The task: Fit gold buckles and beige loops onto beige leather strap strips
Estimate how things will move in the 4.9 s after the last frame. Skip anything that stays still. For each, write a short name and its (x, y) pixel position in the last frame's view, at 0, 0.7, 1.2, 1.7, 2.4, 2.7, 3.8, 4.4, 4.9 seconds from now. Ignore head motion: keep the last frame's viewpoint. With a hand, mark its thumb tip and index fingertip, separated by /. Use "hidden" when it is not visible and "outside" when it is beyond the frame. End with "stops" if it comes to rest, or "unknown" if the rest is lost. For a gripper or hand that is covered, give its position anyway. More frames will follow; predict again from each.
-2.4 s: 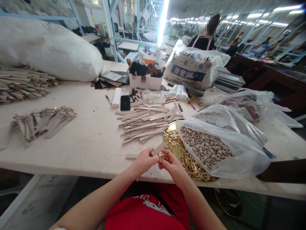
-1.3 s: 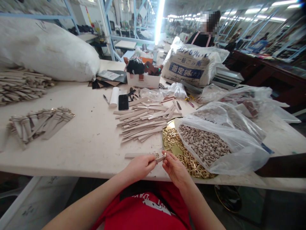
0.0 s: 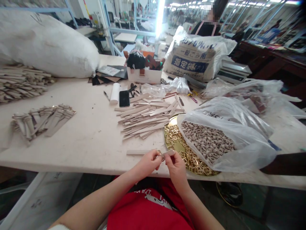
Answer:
beige leather strap: (162, 157) (166, 154) (165, 152) (165, 154) (163, 158) (160, 160) (160, 170) (161, 171) (155, 161)
gold buckle: (162, 157) hidden hidden hidden (167, 164) (164, 166) (170, 168) (171, 168) (164, 161)
small beige loop: hidden hidden (199, 136) (169, 150) (164, 157) (163, 159) (161, 169) (163, 170) (158, 160)
left hand: (162, 157)/(160, 162) (167, 156)/(165, 157) (167, 153)/(164, 157) (168, 155)/(167, 160) (165, 160)/(162, 155) (162, 161)/(159, 160) (161, 170)/(162, 171) (163, 173)/(159, 179) (159, 163)/(154, 172)
right hand: (167, 155)/(168, 160) (191, 143)/(187, 144) (198, 137)/(197, 139) (172, 152)/(171, 149) (167, 158)/(164, 158) (165, 163)/(162, 161) (164, 167)/(163, 168) (167, 166)/(164, 164) (160, 161)/(157, 157)

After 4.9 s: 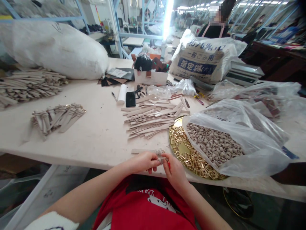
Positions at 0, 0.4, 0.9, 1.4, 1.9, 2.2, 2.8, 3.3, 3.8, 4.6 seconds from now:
beige leather strap: (159, 160) (159, 160) (159, 159) (152, 147) (144, 147) stops
beige leather strap: hidden hidden hidden hidden hidden (151, 133) (159, 168) (158, 169) (165, 153) (165, 157)
gold buckle: (168, 162) (172, 161) (170, 160) (166, 154) (163, 149) (161, 146) stops
small beige loop: hidden hidden hidden hidden hidden hidden hidden (214, 142) (177, 145) (167, 155)
left hand: (163, 163)/(157, 171) (163, 164)/(159, 170) (164, 163)/(160, 171) (154, 147)/(151, 148) (154, 129)/(154, 129) (160, 136)/(157, 138) (172, 160)/(176, 159) (170, 161)/(174, 159) (167, 155)/(169, 159) (168, 155)/(166, 155)
right hand: (164, 161)/(160, 157) (166, 158)/(162, 154) (166, 159)/(162, 154) (157, 145)/(156, 148) (157, 146)/(158, 141) (176, 146)/(170, 147) (209, 144)/(208, 144) (213, 143)/(211, 141) (179, 146)/(179, 145) (166, 158)/(168, 155)

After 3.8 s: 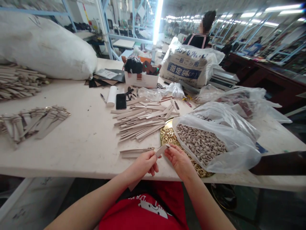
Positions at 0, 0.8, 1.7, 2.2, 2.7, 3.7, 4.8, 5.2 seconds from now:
beige leather strap: (156, 155) (157, 159) (155, 147) (156, 150) (150, 155) (156, 159) (157, 163) (157, 163)
gold buckle: hidden hidden (164, 151) (160, 152) (158, 157) (161, 154) (157, 163) (157, 164)
small beige loop: (168, 147) (159, 158) (154, 148) (154, 152) (151, 154) hidden hidden hidden
left hand: (158, 158)/(160, 162) (159, 157)/(157, 157) (162, 150)/(160, 151) (161, 154)/(158, 157) (160, 157)/(156, 162) (158, 161)/(156, 166) (159, 163)/(156, 170) (157, 164)/(156, 169)
right hand: (169, 148)/(169, 146) (158, 161)/(159, 158) (165, 147)/(167, 153) (160, 154)/(160, 152) (160, 161)/(158, 157) (162, 156)/(164, 155) (164, 158)/(164, 161) (163, 158)/(163, 161)

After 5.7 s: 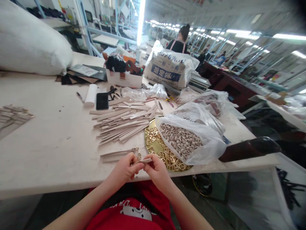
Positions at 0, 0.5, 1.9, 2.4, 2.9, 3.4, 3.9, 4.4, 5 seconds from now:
beige leather strap: (142, 162) (144, 162) hidden hidden (176, 167) (135, 173) (131, 173) (133, 178) (134, 180)
gold buckle: hidden hidden hidden hidden hidden hidden (152, 164) (151, 174) (154, 173)
small beige loop: hidden (175, 138) hidden hidden (152, 164) (148, 168) (144, 168) (143, 174) (145, 176)
right hand: (143, 165)/(143, 164) (175, 138)/(174, 138) unknown

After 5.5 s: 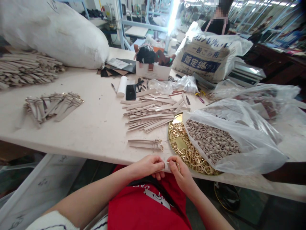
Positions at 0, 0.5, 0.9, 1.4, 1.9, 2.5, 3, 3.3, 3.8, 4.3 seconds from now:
beige leather strap: (166, 166) (157, 152) (149, 138) (145, 139) stops
beige leather strap: hidden hidden hidden hidden (160, 155) (159, 162) (158, 162) (166, 147) (166, 152) (162, 154)
gold buckle: (178, 165) (169, 154) (166, 150) (163, 146) (160, 142) stops
small beige loop: (167, 166) (161, 151) hidden hidden hidden hidden hidden hidden hidden hidden
small beige loop: hidden hidden hidden hidden hidden (196, 135) (182, 146) (179, 146) (174, 150) (167, 152)
left hand: (166, 166)/(164, 169) (161, 153)/(158, 160) (151, 133)/(150, 135) (154, 126)/(154, 125) (168, 153)/(165, 157) (166, 160)/(173, 156) (170, 156)/(172, 157) (167, 150)/(169, 154) (165, 154)/(164, 159) (166, 156)/(169, 151)
right hand: (172, 162)/(169, 163) (164, 150)/(160, 147) (154, 140)/(151, 138) (159, 140)/(159, 134) (189, 138)/(185, 139) (198, 136)/(198, 135) (183, 145)/(183, 148) (182, 146)/(180, 143) (175, 150)/(174, 148) (169, 150)/(169, 152)

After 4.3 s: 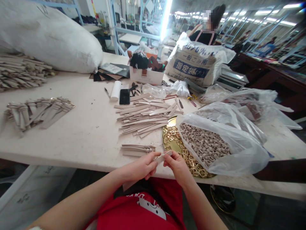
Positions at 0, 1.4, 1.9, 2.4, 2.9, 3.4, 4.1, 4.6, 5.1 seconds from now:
beige leather strap: (156, 160) (152, 152) (152, 162) (154, 152) (159, 156) (160, 156) (158, 161) stops
gold buckle: hidden (168, 153) (164, 149) (162, 154) (162, 154) (156, 158) (154, 163) stops
left hand: (160, 162)/(163, 157) (155, 153)/(157, 155) (162, 151)/(162, 157) (164, 154)/(159, 158) (159, 159)/(157, 164) (160, 159)/(158, 164) (160, 164)/(154, 168) (160, 162)/(154, 164) (158, 161)/(151, 163)
right hand: (163, 156)/(163, 158) (171, 150)/(171, 146) (167, 152)/(164, 144) (162, 157)/(162, 152) (165, 155)/(165, 152) (163, 157)/(163, 158) (158, 164)/(159, 158) (158, 165)/(158, 159) (162, 159)/(158, 162)

